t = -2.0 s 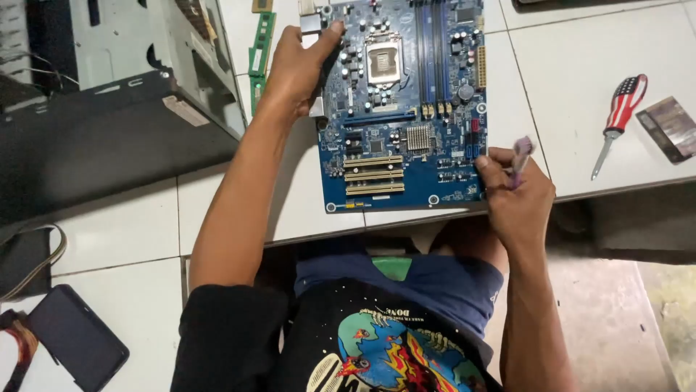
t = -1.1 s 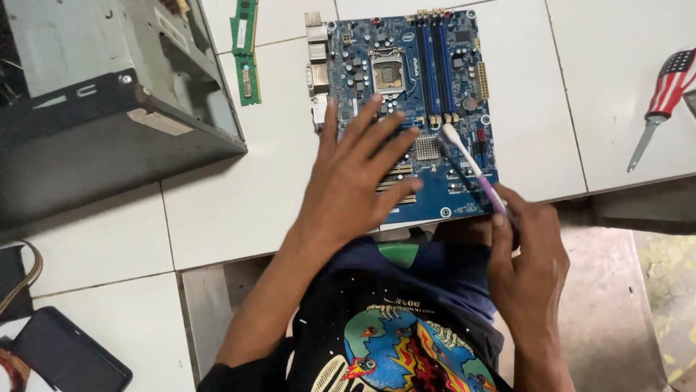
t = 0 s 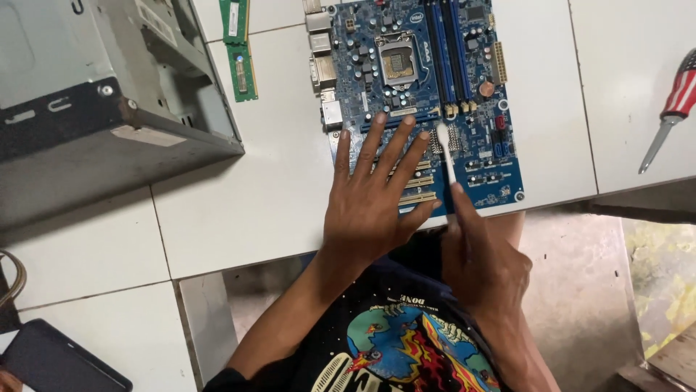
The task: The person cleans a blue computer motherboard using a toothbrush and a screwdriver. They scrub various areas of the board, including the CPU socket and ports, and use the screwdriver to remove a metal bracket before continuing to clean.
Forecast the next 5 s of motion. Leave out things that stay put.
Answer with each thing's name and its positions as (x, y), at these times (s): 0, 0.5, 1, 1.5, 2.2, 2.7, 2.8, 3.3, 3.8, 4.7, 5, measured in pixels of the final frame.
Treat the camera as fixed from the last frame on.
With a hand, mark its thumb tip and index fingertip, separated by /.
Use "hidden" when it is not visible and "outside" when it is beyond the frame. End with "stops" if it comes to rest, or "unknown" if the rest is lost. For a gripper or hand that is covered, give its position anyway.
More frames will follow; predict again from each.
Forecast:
purple and white toothbrush: (455, 191) (455, 204) (454, 178) (459, 201) (463, 207) (468, 187) (470, 194) (443, 210) (452, 221) (446, 236) (489, 229)
left hand: (441, 200)/(427, 135) (439, 198)/(426, 132) (438, 195)/(427, 130) (438, 196)/(426, 132) (438, 196)/(426, 131) (440, 191)/(429, 130) (440, 194)/(426, 131) (406, 218)/(362, 145) (409, 216)/(365, 145) (406, 218)/(360, 145) (390, 226)/(355, 152)
right hand: (456, 227)/(458, 191) (459, 235)/(458, 204) (460, 210)/(457, 176) (466, 234)/(465, 207) (468, 241)/(469, 211) (470, 214)/(474, 188) (472, 223)/(473, 197) (446, 246)/(446, 217) (458, 255)/(454, 232) (457, 263)/(451, 242) (509, 262)/(512, 235)

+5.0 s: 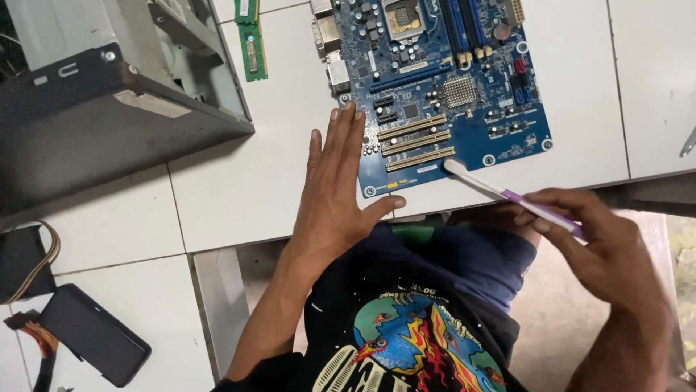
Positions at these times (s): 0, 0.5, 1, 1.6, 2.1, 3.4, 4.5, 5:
purple and white toothbrush: (513, 197) (478, 182) (478, 175) (560, 171) (581, 159) (515, 167) (506, 158) (541, 177)
left hand: (405, 198)/(363, 116) (400, 195)/(361, 123) (396, 192)/(360, 123) (397, 187)/(359, 122) (397, 188)/(360, 123) (478, 171)/(471, 121) (475, 171)/(470, 119) (465, 175)/(461, 124)
right hand: (539, 230)/(539, 200) (512, 187)/(503, 174) (518, 179)/(499, 167) (591, 182)/(586, 166) (614, 176)/(610, 166) (520, 201)/(526, 179) (514, 191)/(512, 163) (559, 211)/(558, 182)

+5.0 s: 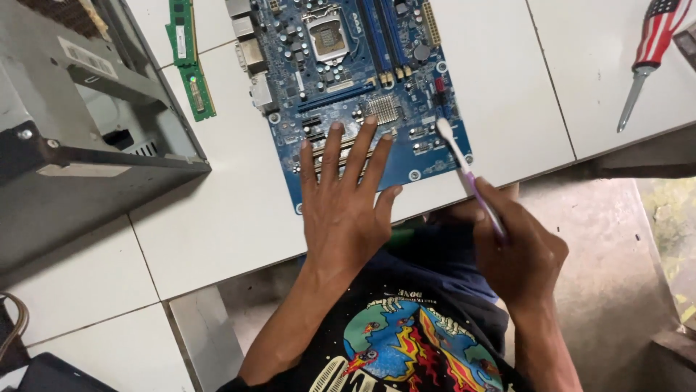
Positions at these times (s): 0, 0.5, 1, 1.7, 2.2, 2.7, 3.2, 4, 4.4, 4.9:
blue computer motherboard: (359, 87) (350, 85) (349, 87) (351, 85) (350, 83) (350, 84) (352, 82) (346, 85) (337, 77) (372, 87)
purple and white toothbrush: (470, 179) (454, 187) (450, 148) (448, 130) (464, 166) (461, 154) (452, 129) (507, 128) (382, 201) (499, 130)
left hand: (399, 185)/(388, 138) (423, 168)/(402, 118) (425, 169)/(403, 119) (425, 170)/(404, 121) (425, 171)/(404, 121) (424, 171)/(404, 120) (425, 170)/(404, 117) (413, 172)/(393, 117) (240, 122)/(261, 88) (357, 162)/(338, 147)
right hand: (489, 209)/(482, 185) (466, 214)/(458, 198) (461, 188)/(458, 157) (462, 159)/(456, 134) (468, 198)/(471, 176) (471, 179)/(469, 157) (464, 151)/(455, 128) (519, 161)/(526, 125) (401, 230)/(397, 203) (509, 168)/(515, 139)

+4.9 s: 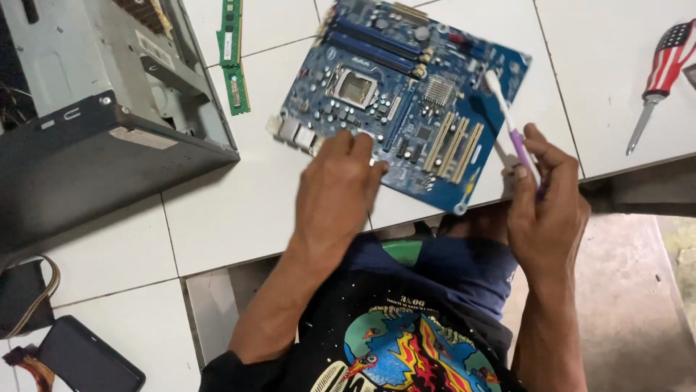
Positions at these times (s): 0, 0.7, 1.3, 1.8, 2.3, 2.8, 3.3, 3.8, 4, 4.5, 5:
blue computer motherboard: (400, 100) (389, 74) (383, 77) stops
purple and white toothbrush: (515, 136) (484, 123) (383, 209) (256, 199) (249, 192) stops
American flag handle screwdriver: (658, 89) (658, 89) (658, 89) (669, 79) (547, 79) (445, 93) (438, 98) (432, 102) (429, 106) (433, 91) (425, 108)
left hand: (384, 167)/(368, 152) (387, 162)/(374, 133) (353, 191)/(342, 189) (220, 196)/(217, 196) (405, 150)/(396, 126) (411, 144)/(395, 123) (411, 142)/(394, 123) (413, 146)/(393, 123) (413, 143)/(393, 124) (412, 146)/(391, 128) (414, 149)/(394, 123)
right hand: (526, 169)/(531, 142) (501, 150)/(498, 132) (428, 241)/(410, 209) (657, 44)/(675, 52) (620, 50)/(574, 51) (447, 83)/(471, 37) (444, 99)/(460, 29) (441, 99)/(437, 55) (482, 109)/(430, 56) (433, 93)/(438, 31) (406, 107)/(422, 60)

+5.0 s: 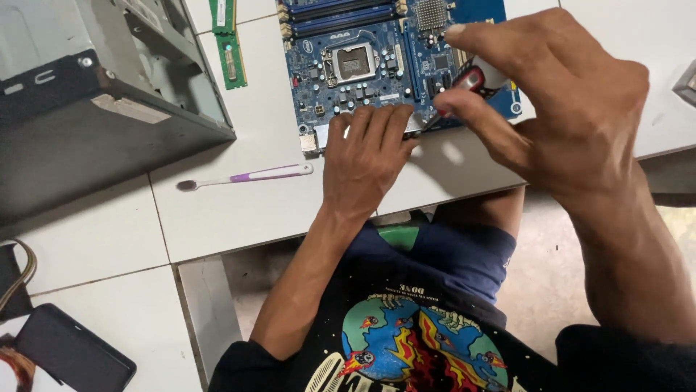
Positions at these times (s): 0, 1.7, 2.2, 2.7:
blue computer motherboard: (398, 50) (437, 73) (434, 66) (450, 57)
American flag handle screwdriver: (459, 91) hidden hidden outside
left hand: (427, 136)/(407, 106) (451, 171)/(421, 144) (450, 159)/(416, 143) (458, 157)/(424, 139)

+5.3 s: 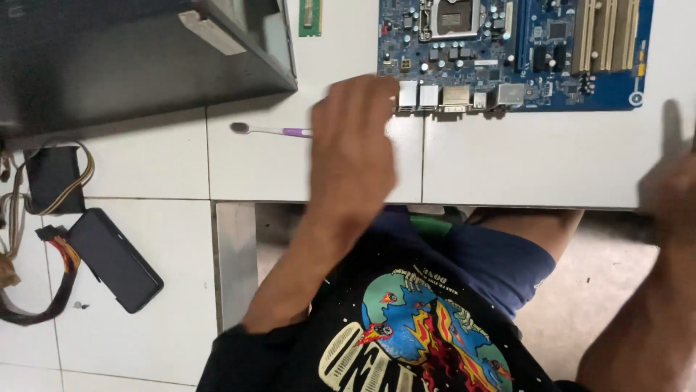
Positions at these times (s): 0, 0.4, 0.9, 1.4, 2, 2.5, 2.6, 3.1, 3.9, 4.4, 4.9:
blue computer motherboard: (511, 33) (511, 33) (507, 22) (563, 5) (600, 12) (624, 8) (627, 9) (628, 16) outside (627, 2) outside
purple and white toothbrush: (294, 132) (398, 155) (560, 168) (505, 147) (470, 160) (525, 158) (456, 163) (450, 150) (426, 150) (484, 135) (501, 159)
left hand: (365, 145)/(399, 95) (441, 190)/(454, 174) (411, 108)/(414, 78) (440, 127)/(416, 54) (441, 100)/(467, 66) (450, 86)/(457, 41) (449, 90)/(455, 35) (451, 97)/(449, 40) (437, 84)/(444, 24) (455, 101)/(453, 32) (461, 99)/(472, 31)
right hand: (674, 149)/(673, 108) (450, 205)/(460, 149) (575, 181)/(593, 171) (511, 178)/(522, 146) (477, 200)/(486, 168) (517, 198)/(560, 161) (454, 209)/(473, 174) (459, 205)/(465, 165) (440, 211)/(439, 173) (473, 193)/(509, 150) (497, 209)/(540, 170)

